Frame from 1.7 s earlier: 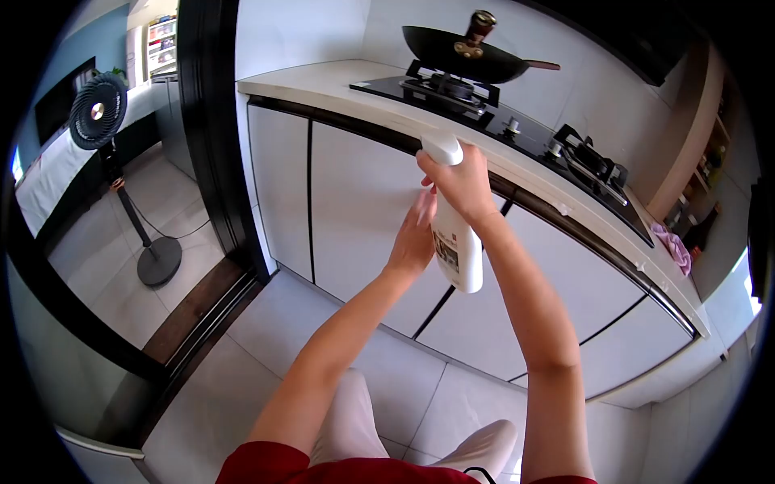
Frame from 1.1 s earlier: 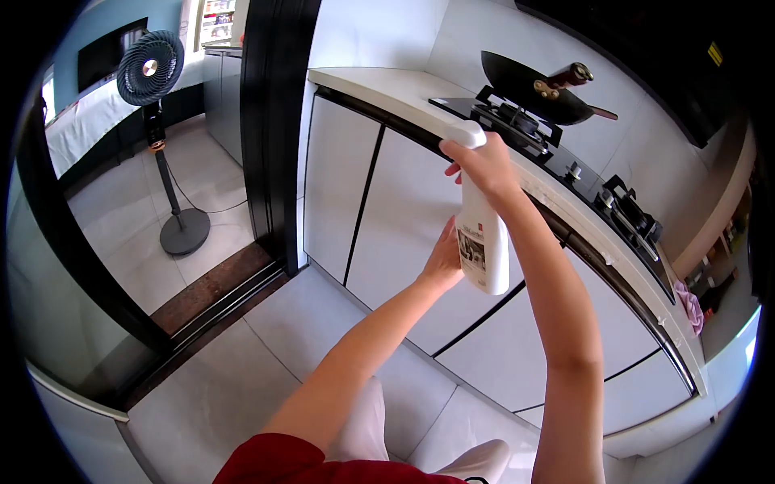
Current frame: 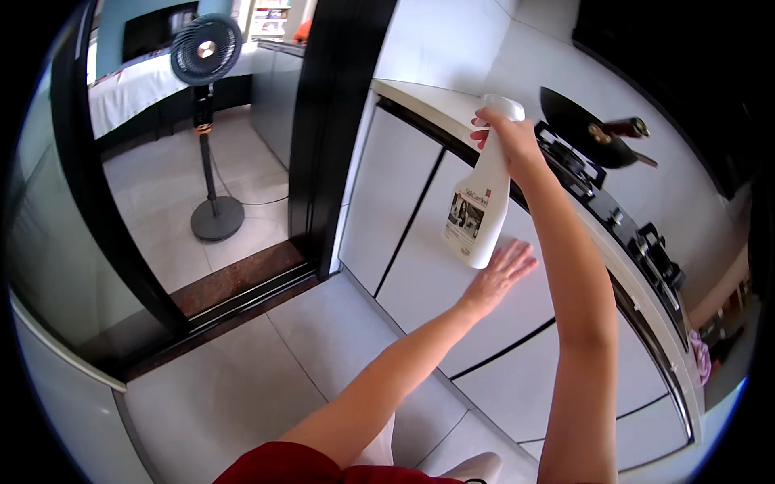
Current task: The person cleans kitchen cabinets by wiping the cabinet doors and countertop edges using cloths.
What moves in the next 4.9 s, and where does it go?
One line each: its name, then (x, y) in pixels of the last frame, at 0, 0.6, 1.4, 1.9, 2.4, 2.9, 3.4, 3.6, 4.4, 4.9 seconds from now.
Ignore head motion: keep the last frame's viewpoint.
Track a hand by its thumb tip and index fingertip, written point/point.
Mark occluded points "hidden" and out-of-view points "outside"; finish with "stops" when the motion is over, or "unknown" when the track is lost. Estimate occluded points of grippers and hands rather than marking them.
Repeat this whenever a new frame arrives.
white spray bottle: (483, 194) (725, 304) (718, 336) stops
pink cleaning cloth: (700, 356) (700, 356) (700, 356) (697, 354) (706, 419) (675, 368) (646, 306) (673, 379) (643, 303) (556, 206)
left hand: (508, 277)/(533, 259) (510, 293)/(539, 262) (521, 294)/(549, 266) (645, 333)/(673, 316) (654, 330)/(676, 318) (653, 330)/(675, 318) (633, 306)/(662, 287) (598, 311)/(625, 297) (523, 318)/(537, 316) (511, 305)/(529, 303)

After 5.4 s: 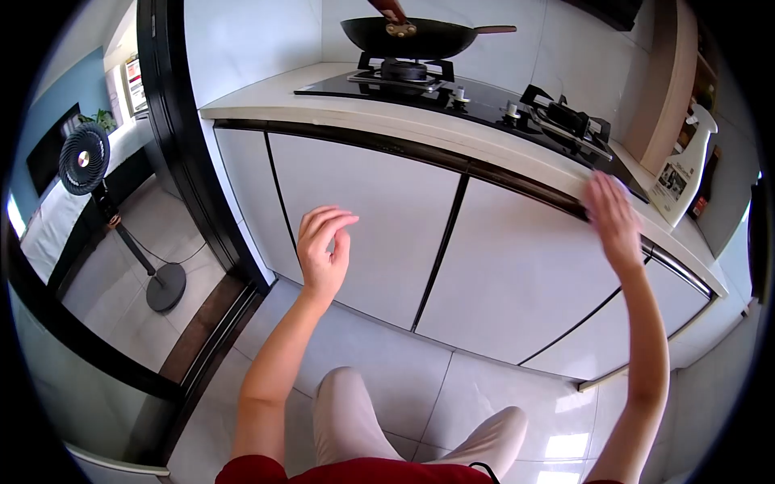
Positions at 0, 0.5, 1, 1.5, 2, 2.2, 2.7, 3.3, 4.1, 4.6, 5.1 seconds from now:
pink cleaning cloth: (609, 194) (338, 117) (295, 108) (388, 124) (301, 104) (402, 132) (316, 114) (362, 113) (327, 119) (416, 134) (418, 127)
left hand: (337, 229)/(351, 219) (289, 266)/(297, 257) (310, 108)/(304, 97) (394, 158)/(390, 132) (296, 119)/(296, 100) (398, 139)/(404, 136) (309, 110)/(318, 103) (344, 117)/(346, 109) (302, 117)/(302, 109) (389, 124)/(392, 123) (411, 130)/(421, 124)
right hand: (597, 213)/(593, 177) (312, 130)/(287, 104) (317, 113)/(305, 85) (428, 158)/(407, 135) (325, 134)/(314, 116) (433, 157)/(414, 131) (349, 121)/(341, 113) (398, 125)/(395, 118) (362, 123)/(360, 118) (462, 143)/(458, 132) (440, 141)/(436, 131)

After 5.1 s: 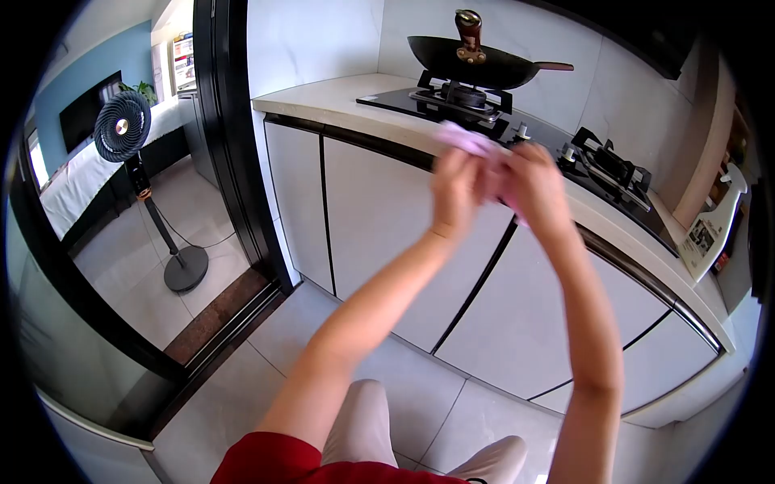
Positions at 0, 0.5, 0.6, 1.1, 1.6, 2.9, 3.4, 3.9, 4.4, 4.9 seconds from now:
pink cleaning cloth: (487, 160) (486, 168) (496, 171) (673, 285) (621, 230) (527, 181) (511, 153) (504, 155) (486, 152) (371, 110)
left hand: (481, 163)/(492, 158) (484, 172)/(492, 161) (483, 168)/(493, 156) (657, 293)/(667, 284) (613, 237)/(629, 227) (485, 156)/(503, 148) (488, 178)/(500, 157) (487, 162)/(469, 165) (467, 157)/(459, 163) (356, 116)/(351, 119)
right hand: (506, 178)/(504, 167) (521, 196)/(519, 182) (528, 197)/(527, 181) (680, 296)/(688, 284) (628, 262)/(632, 247) (551, 199)/(562, 188) (546, 184)/(537, 161) (528, 169)/(521, 155) (511, 173)/(497, 164) (385, 132)/(377, 115)

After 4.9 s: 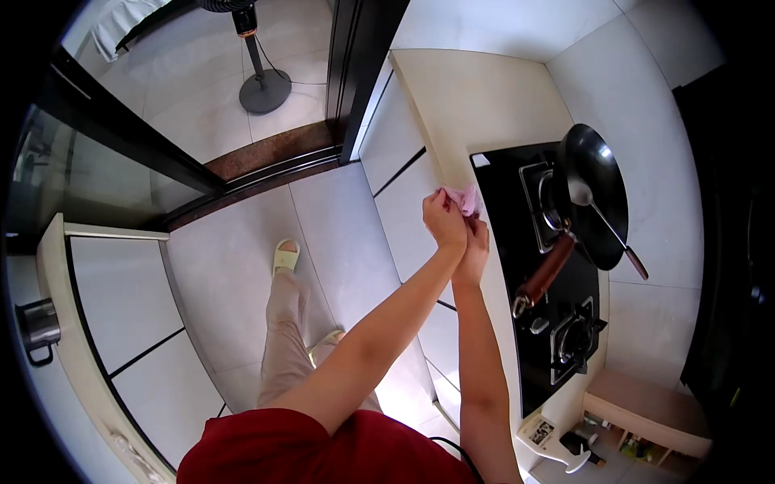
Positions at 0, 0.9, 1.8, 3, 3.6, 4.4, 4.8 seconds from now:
pink cleaning cloth: (463, 201) (424, 102) (448, 170) (437, 132) (435, 152) (382, 99) (383, 56)
left hand: (449, 195)/(446, 189) (412, 101)/(410, 104) (433, 162)/(433, 160) (418, 124)/(420, 122) (426, 156)/(426, 144) (392, 100)/(407, 101) (377, 57)/(394, 55)
right hand: (451, 234)/(460, 214) (419, 126)/(421, 114) (443, 184)/(443, 175) (430, 148)/(430, 140) (438, 158)/(440, 160) (395, 105)/(393, 95) (396, 72)/(395, 60)

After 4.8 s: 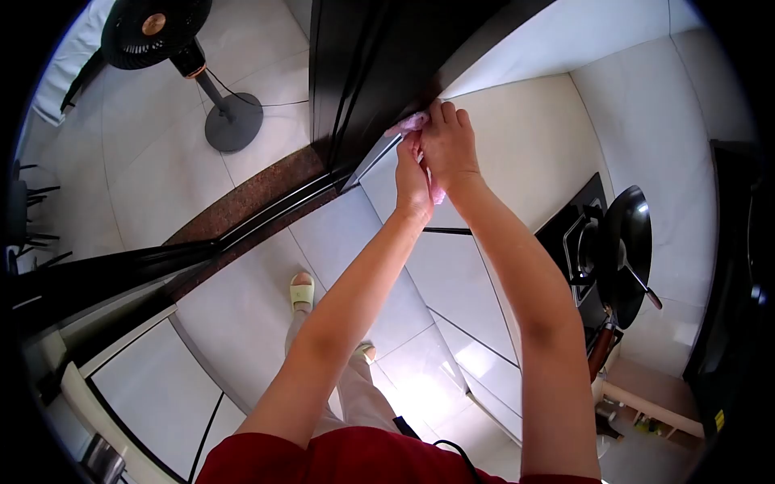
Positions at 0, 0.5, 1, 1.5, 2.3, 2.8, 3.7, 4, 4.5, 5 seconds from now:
pink cleaning cloth: (414, 126) (434, 138) (416, 127) (429, 153) (442, 170) (446, 171) (445, 171) (448, 167) (482, 228) (525, 375)
left hand: (410, 136)/(432, 126) (402, 144)/(420, 132) (427, 131)/(441, 129) (428, 147)/(438, 143) (412, 123)/(415, 121) (420, 134)/(418, 122) (414, 135)/(428, 131) (417, 125)/(427, 119) (473, 224)/(482, 225) (521, 363)/(523, 358)
right hand: (435, 149)/(431, 130) (418, 159)/(414, 140) (433, 183)/(427, 154) (443, 198)/(437, 166) (452, 193)/(445, 166) (454, 190)/(445, 162) (453, 190)/(446, 162) (452, 190)/(446, 163) (483, 260)/(496, 238) (524, 394)/(538, 385)

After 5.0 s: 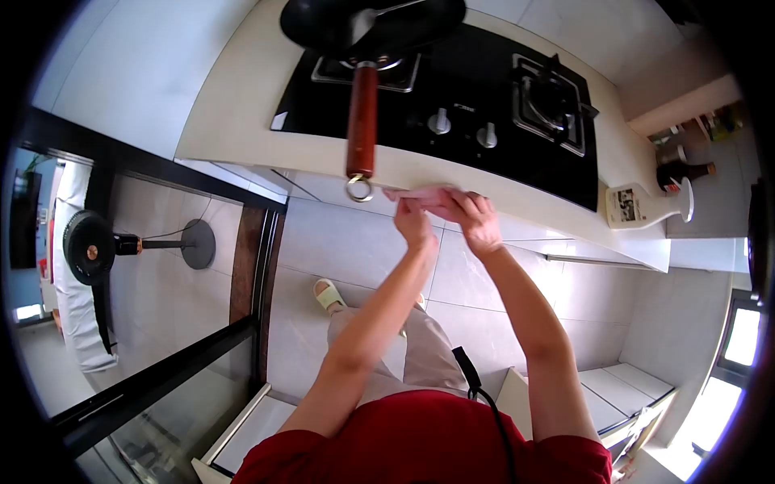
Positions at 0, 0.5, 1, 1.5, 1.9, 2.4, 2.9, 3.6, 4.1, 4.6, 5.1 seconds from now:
pink cleaning cloth: (426, 197) (461, 204) (572, 238) (640, 264) (649, 267) (651, 252) (660, 259) (671, 271) (672, 273) (658, 268) (663, 270)
left hand: (407, 191)/(413, 185) (444, 200)/(443, 196) (559, 230)/(559, 230) (633, 258)/(635, 254) (646, 261)/(645, 258) (646, 256)/(652, 244) (654, 273)/(664, 262) (662, 278)/(671, 271) (666, 275)/(677, 269) (649, 275)/(660, 266) (657, 274)/(668, 266)
right hand: (453, 217)/(444, 193) (471, 221)/(470, 203) (578, 252)/(586, 236) (643, 275)/(647, 265) (650, 282)/(658, 271) (639, 273)/(648, 257) (655, 273)/(651, 267) (668, 274)/(669, 273) (669, 270)/(670, 276) (657, 272)/(658, 271) (662, 271)/(661, 273)

